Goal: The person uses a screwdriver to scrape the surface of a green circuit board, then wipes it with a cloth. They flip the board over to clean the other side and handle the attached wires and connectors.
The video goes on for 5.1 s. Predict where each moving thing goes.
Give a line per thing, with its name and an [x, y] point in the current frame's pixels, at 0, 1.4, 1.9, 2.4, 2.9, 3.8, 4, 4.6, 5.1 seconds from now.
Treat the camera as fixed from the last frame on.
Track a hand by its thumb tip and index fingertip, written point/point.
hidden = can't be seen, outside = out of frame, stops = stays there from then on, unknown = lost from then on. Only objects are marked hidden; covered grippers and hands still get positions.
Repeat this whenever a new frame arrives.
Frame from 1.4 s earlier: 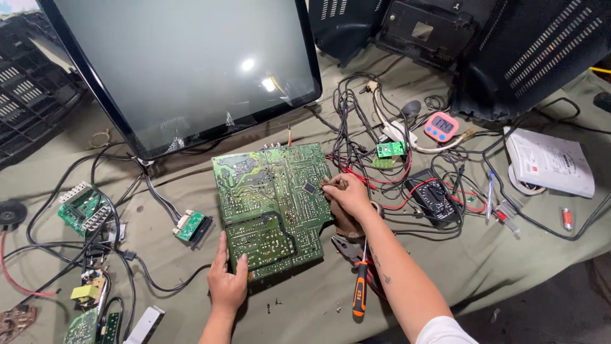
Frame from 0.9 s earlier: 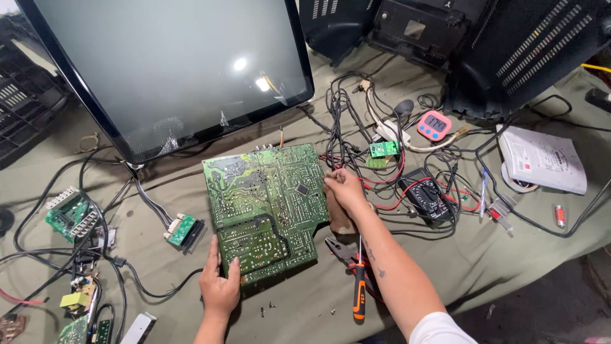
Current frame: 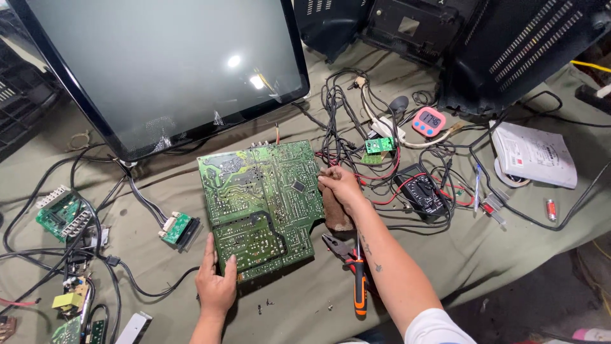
green circuit board with wires: [261, 205] [263, 206] [261, 208] [262, 208] [265, 206] [261, 194] [271, 192] [272, 192] [260, 201]
brown cloth: [333, 206] [331, 207] [331, 206] [334, 206] [333, 207] [328, 199] [328, 199] [331, 209] [291, 241]
left hand: [232, 259]/[209, 234] [232, 257]/[210, 233] [232, 257]/[211, 233] [233, 258]/[211, 235] [224, 187]/[205, 176] [188, 215]/[172, 196] [193, 212]/[183, 188] [194, 189]/[209, 178] [182, 190]/[212, 189]
right hand: [320, 179]/[326, 177] [320, 174]/[322, 170] [318, 177]/[321, 173] [320, 172]/[322, 171] [315, 174]/[321, 171] [332, 164]/[338, 154] [337, 167]/[343, 157] [338, 170]/[341, 161] [289, 191]/[289, 191]

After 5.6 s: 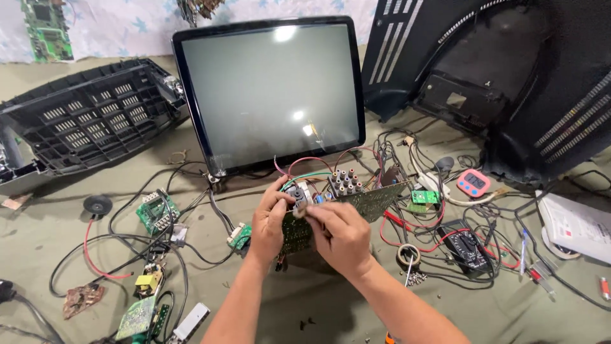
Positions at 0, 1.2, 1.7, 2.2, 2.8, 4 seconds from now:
green circuit board with wires: [329, 208] [317, 208] [325, 208] [323, 206] [337, 201] [330, 216]
left hand: [282, 202]/[294, 202] [282, 198]/[292, 198] [285, 197]/[296, 197] [283, 197]/[293, 197] [288, 201]/[298, 202] [291, 211]/[302, 209]
right hand: [308, 216]/[306, 210] [319, 198]/[317, 196] [324, 203]/[322, 195] [323, 217]/[322, 188] [308, 235]/[315, 196] [350, 198]/[352, 184]

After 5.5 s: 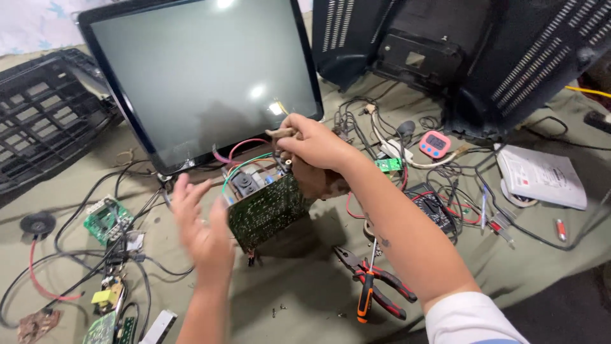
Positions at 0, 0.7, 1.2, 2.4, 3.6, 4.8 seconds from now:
green circuit board with wires: [273, 203] [268, 201] [269, 201] [290, 187] [294, 189] [297, 189]
brown cloth: [315, 177] [306, 174] [308, 174] [322, 213] [334, 202] [343, 190]
left hand: [224, 200]/[210, 186] [158, 231]/[147, 217] [258, 309]/[250, 299] [297, 183]/[274, 172] stops
right hand: [272, 151]/[273, 143] [264, 150]/[264, 140] [275, 127]/[275, 136] [318, 166]/[314, 154] [318, 169]/[317, 162] [343, 156]/[342, 153]

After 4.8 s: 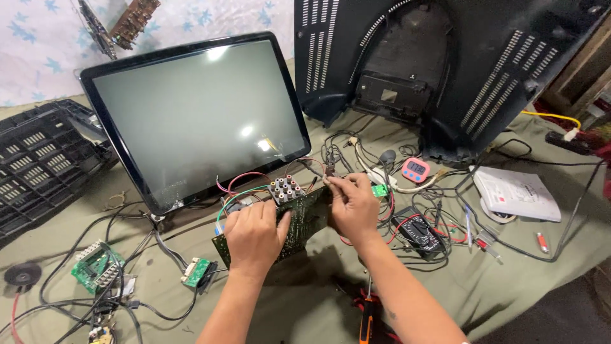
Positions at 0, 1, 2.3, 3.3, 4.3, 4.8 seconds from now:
brown cloth: [333, 216] [337, 219] [356, 204] [376, 188] [366, 208] [360, 205]
right hand: [331, 184]/[329, 181] [335, 185]/[334, 182] [330, 173]/[330, 168] [354, 153]/[363, 159] [334, 174]/[331, 168] [325, 161]/[332, 169]

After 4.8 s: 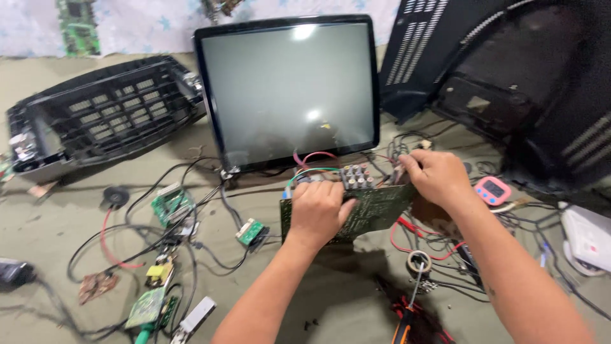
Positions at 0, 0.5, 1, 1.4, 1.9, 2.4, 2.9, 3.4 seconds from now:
green circuit board with wires: [353, 206] [356, 212] [359, 214] [360, 215] [356, 211] [364, 218] [344, 288] [338, 296]
brown cloth: [432, 212] [438, 216] [445, 218] [426, 221] [433, 223] [420, 235] [417, 300] [407, 314]
left hand: [357, 204]/[338, 194] [357, 206]/[339, 193] [357, 207]/[339, 192] [356, 209]/[340, 193] [356, 206]/[338, 191] [359, 223]/[348, 205] [275, 309]/[272, 297] outside/[314, 329]
right hand: [405, 158]/[409, 168] [408, 172]/[405, 172] [412, 175]/[405, 175] [424, 165]/[414, 171] [408, 181]/[405, 170] [420, 179]/[416, 185] [434, 285]/[423, 295] [426, 311]/[416, 314]

